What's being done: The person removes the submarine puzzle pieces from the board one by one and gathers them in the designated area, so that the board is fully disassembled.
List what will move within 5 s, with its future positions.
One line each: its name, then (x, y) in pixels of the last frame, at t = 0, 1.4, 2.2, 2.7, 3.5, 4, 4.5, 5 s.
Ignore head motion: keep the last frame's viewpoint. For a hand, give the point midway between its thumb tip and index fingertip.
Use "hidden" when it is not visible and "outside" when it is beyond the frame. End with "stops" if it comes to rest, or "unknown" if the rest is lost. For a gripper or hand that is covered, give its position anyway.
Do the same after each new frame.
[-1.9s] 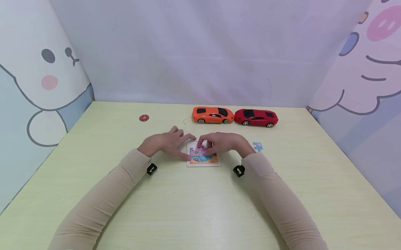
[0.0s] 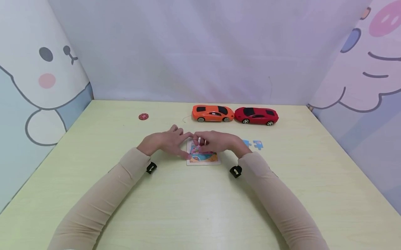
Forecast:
pink and lilac puzzle piece: (196, 148) (209, 146) (221, 149) (229, 152) (234, 155) stops
right hand: (197, 149) (211, 145) (225, 148) (233, 149) (237, 153) stops

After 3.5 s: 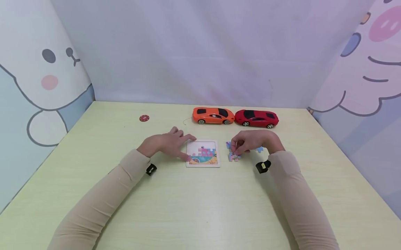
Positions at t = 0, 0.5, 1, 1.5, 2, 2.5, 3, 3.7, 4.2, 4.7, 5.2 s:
right hand: (237, 155) (236, 154) (236, 155) (235, 154) (235, 154) (229, 152) (222, 151) (214, 153) (210, 153) (208, 153) (206, 153)

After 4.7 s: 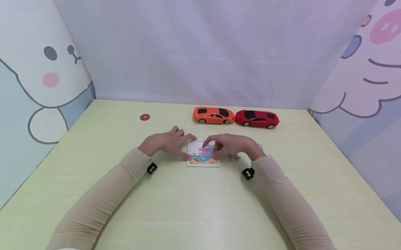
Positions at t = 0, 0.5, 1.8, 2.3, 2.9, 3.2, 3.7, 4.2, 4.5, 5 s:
pink cross-shaped puzzle piece: (204, 151) (204, 151) (204, 150) (204, 149) (205, 149) (205, 149) (206, 148) (214, 145) (221, 143) (231, 141)
right hand: (208, 153) (207, 153) (208, 151) (207, 151) (205, 147) (205, 147) (207, 145) (214, 143) (221, 140) (232, 137)

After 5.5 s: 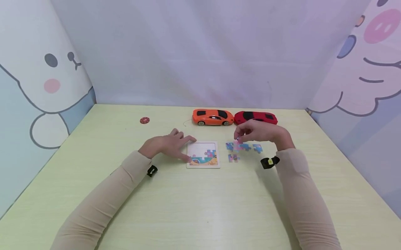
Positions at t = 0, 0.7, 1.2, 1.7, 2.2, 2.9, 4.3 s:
pink cross-shaped puzzle piece: (238, 145) (244, 153) (246, 156) stops
right hand: (239, 142) (245, 150) (247, 152) (247, 153) (245, 152) (234, 151) (211, 157)

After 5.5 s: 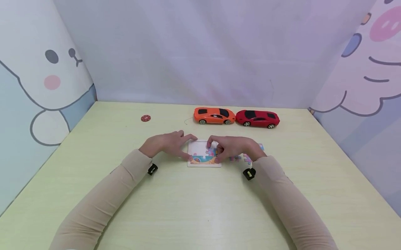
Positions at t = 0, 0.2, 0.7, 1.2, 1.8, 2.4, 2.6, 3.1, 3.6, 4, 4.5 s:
blue and pink puzzle piece: (212, 151) (212, 151) (212, 151) (212, 150) (216, 148) (230, 143) (233, 143) (243, 143) (247, 144) (251, 147) (256, 150)
right hand: (212, 156) (212, 156) (211, 155) (212, 151) (218, 146) (233, 141) (236, 141) (246, 140) (252, 141) (255, 145) (261, 148)

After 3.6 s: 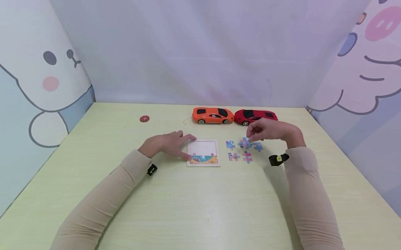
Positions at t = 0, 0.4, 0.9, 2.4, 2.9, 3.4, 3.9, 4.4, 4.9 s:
blue and pink puzzle piece: (246, 143) (249, 146) (255, 149) (261, 157) stops
right hand: (250, 140) (254, 144) (259, 147) (265, 155) (262, 152) (255, 149) (249, 148) (242, 149) (234, 152)

